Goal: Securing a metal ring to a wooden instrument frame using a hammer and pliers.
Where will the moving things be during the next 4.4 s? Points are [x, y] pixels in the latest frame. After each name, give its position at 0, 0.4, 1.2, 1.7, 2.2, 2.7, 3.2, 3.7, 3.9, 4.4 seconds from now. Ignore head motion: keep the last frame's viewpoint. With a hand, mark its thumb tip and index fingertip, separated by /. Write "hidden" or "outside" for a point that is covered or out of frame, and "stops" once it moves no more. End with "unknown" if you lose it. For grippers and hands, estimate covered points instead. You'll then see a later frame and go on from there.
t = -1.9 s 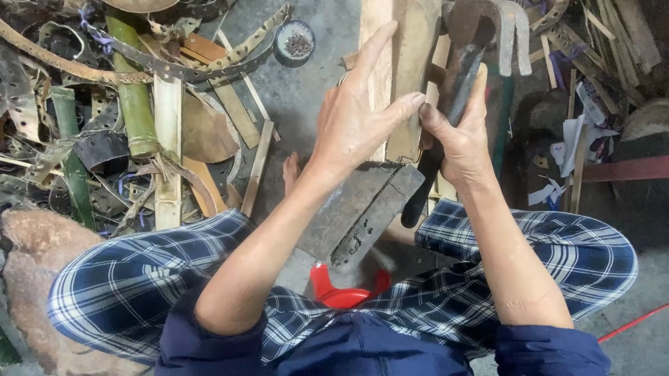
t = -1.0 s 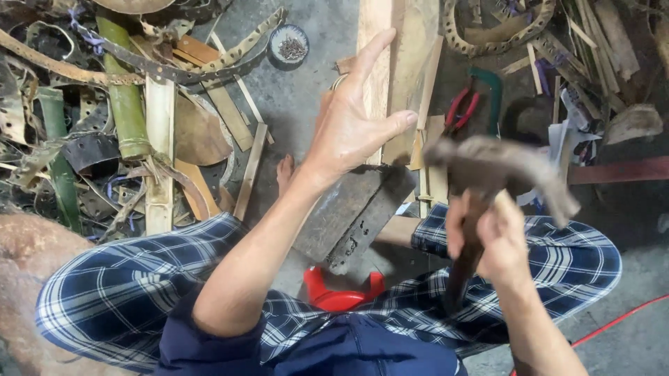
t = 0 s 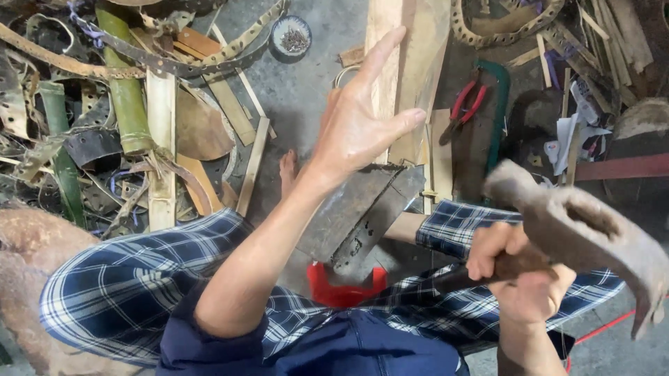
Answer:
claw hammer: [544, 251] [538, 270] [484, 135] [479, 150] [471, 159] stops
pale wooden handle with ring frame: [383, 78] [385, 77] [391, 71] [413, 53] [400, 51] [333, 74] [328, 84] [326, 77] [331, 79] [336, 79]
dark wooden slat: [420, 73] [421, 72] [429, 115] [429, 115] [416, 116] [506, 35] [489, 24] [363, 49] stops
left hand: [413, 123]/[398, 32] [411, 123]/[400, 34] [406, 120]/[414, 32] [414, 109]/[429, 24] [410, 81]/[415, 23] [349, 81]/[338, 26] [345, 99]/[347, 42] [345, 93]/[347, 37] [347, 99]/[351, 45] [353, 66]/[350, 52]
right hand: [544, 271]/[505, 246] [519, 271]/[478, 266] [471, 110]/[481, 103] [477, 144]/[493, 132] [427, 130]/[420, 113] [467, 84]/[479, 55] [483, 81]/[450, 39] [401, 103]/[375, 64] [399, 105]/[373, 67] [391, 107]/[368, 78]

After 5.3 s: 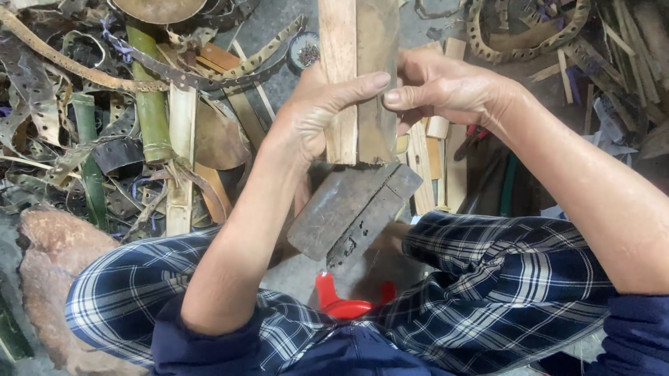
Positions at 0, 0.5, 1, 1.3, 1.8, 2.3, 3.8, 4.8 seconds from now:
dark wooden slat: [377, 68] [350, 65] [350, 69] [368, 72] [339, 87] [345, 79] [367, 85] [413, 61]
left hand: [379, 86]/[375, 62] [371, 95]/[369, 75] [382, 104]/[381, 79] [377, 97]/[373, 77] [375, 98]/[371, 72] [368, 80]/[374, 74] [379, 98]/[374, 74] [372, 104]/[354, 72]
right hand: [387, 103]/[373, 92] [389, 106]/[396, 96] [396, 114]/[418, 97] [390, 113]/[381, 96] [387, 134]/[374, 106] [409, 104]/[390, 82] [388, 130]/[390, 114] [510, 214]/[513, 217]

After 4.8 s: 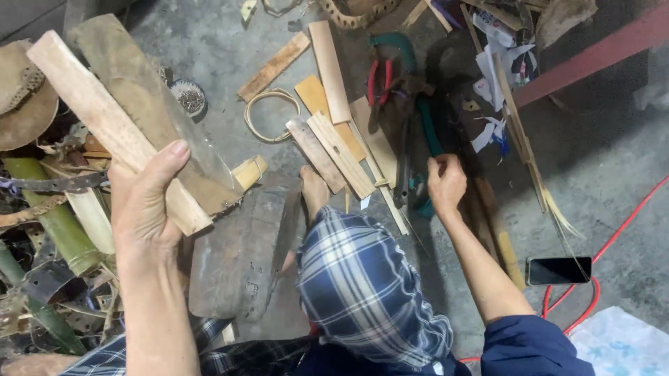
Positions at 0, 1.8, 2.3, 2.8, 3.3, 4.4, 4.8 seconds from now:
claw hammer: [408, 125] [303, 197] [353, 173] [349, 187] [334, 187] [271, 145] [216, 143]
pale wooden handle with ring frame: [131, 144] [121, 151] [117, 150] [126, 146] [121, 150] [132, 147] [125, 150]
dark wooden slat: [157, 113] [132, 118] [132, 120] [141, 118] [137, 123] [148, 119] [125, 109]
left hand: [180, 154]/[161, 124] [159, 150]/[154, 125] [150, 157]/[155, 129] [153, 152]/[159, 131] [149, 154]/[160, 128] [171, 153]/[169, 131] [169, 164]/[178, 137]
right hand: [432, 162]/[437, 163] [304, 214]/[324, 221] [357, 192]/[333, 170] [350, 192]/[341, 177] [345, 198]/[333, 172] [278, 184]/[278, 162] [214, 187]/[225, 146]

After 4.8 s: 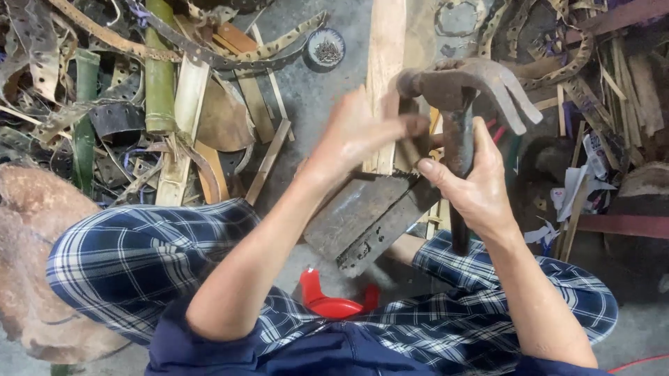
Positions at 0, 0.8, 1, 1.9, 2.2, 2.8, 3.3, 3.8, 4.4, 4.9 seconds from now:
claw hammer: [459, 131] [495, 221] [492, 200] [500, 221] [485, 218] [519, 182] [487, 113] [471, 111] [469, 119] [507, 143]
pale wooden handle with ring frame: [384, 89] [390, 93] [386, 88] [397, 93] [398, 98] [389, 98] [379, 95] [379, 100] [366, 91] [367, 94]
dark wooden slat: [420, 63] [419, 87] [415, 77] [425, 82] [429, 88] [422, 89] [414, 90] [414, 87] [402, 80] [404, 84]
left hand: [442, 125]/[409, 103] [410, 137]/[402, 115] [408, 136]/[400, 111] [410, 140]/[403, 122] [411, 142]/[403, 122] [415, 146]/[409, 113] [412, 124]/[393, 115] [424, 110]/[396, 108] [409, 110]/[385, 85] [397, 105]/[395, 93]
right hand: [419, 159]/[446, 135] [475, 207]/[484, 198] [486, 217]/[473, 197] [491, 230]/[493, 216] [487, 240]/[488, 210] [494, 201]/[500, 196] [449, 116]/[474, 123] [427, 120]/[458, 107] [432, 133]/[456, 115] [479, 163]/[485, 140]

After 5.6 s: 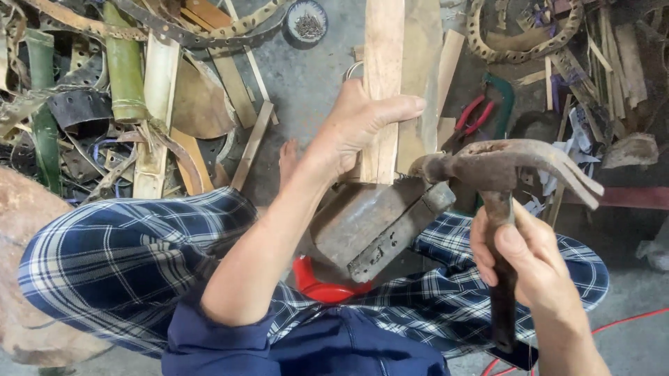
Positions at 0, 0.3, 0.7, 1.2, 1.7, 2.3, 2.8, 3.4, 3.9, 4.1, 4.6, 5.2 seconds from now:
claw hammer: [499, 209] [606, 235] [590, 256] [494, 227] [508, 213] [443, 146] [451, 162] [444, 176] stops
pale wooden handle with ring frame: [382, 89] [379, 98] [373, 99] [378, 98] [380, 87] [321, 58] [305, 91] [288, 99] [256, 89] [235, 97] [298, 102] [387, 104]
dark wooden slat: [420, 78] [419, 97] [410, 104] [413, 108] [425, 110] [360, 16] [305, 26] [265, 35] [300, 73] [278, 116] [406, 120] [559, 125]
left hand: [415, 112]/[413, 99] [410, 113]/[412, 94] [409, 114]/[407, 96] [407, 112]/[408, 91] [408, 107]/[408, 96] [349, 34]/[344, 52] [296, 29]/[305, 39] [262, 25]/[273, 41] [298, 92]/[302, 83] [305, 114]/[307, 102] [389, 150]/[377, 123] [456, 164]/[463, 147]
right hand: [502, 228]/[478, 230] [632, 254]/[575, 248] [543, 283]/[536, 255] [504, 232]/[483, 208] [490, 243]/[480, 214] [436, 138]/[448, 143] [428, 150]/[442, 145] [484, 88]/[483, 87] [386, 197]/[398, 178] [383, 192]/[390, 187] [409, 193]/[417, 193] [502, 177]/[528, 67]

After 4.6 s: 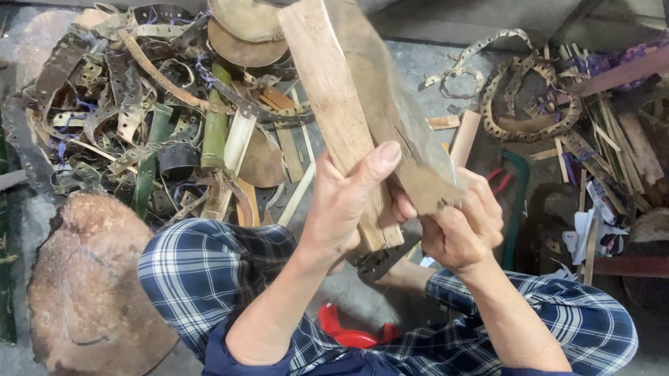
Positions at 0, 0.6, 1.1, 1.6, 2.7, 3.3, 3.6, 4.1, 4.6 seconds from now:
pale wooden handle with ring frame: [345, 131] [395, 134] [357, 141] [382, 148] [410, 135] [384, 148] [386, 147] [379, 157] [385, 141]
dark wooden slat: [395, 115] [470, 127] [490, 162] [479, 155] hidden hidden hidden hidden hidden
left hand: [395, 155]/[390, 148] [436, 166]/[444, 164] [390, 197]/[399, 168] [384, 191]/[398, 180] [386, 187]/[378, 203] [365, 204]/[357, 234] [371, 205]/[355, 230] [343, 151]/[361, 170] [315, 130]/[315, 105]
right hand: [411, 195]/[419, 201] [474, 186]/[485, 122] [444, 208]/[459, 182] [477, 200]/[490, 204] [417, 159]/[418, 111] [393, 133]/[382, 101] [395, 123]/[387, 98] [436, 112]/[400, 111] [437, 170]/[415, 169]

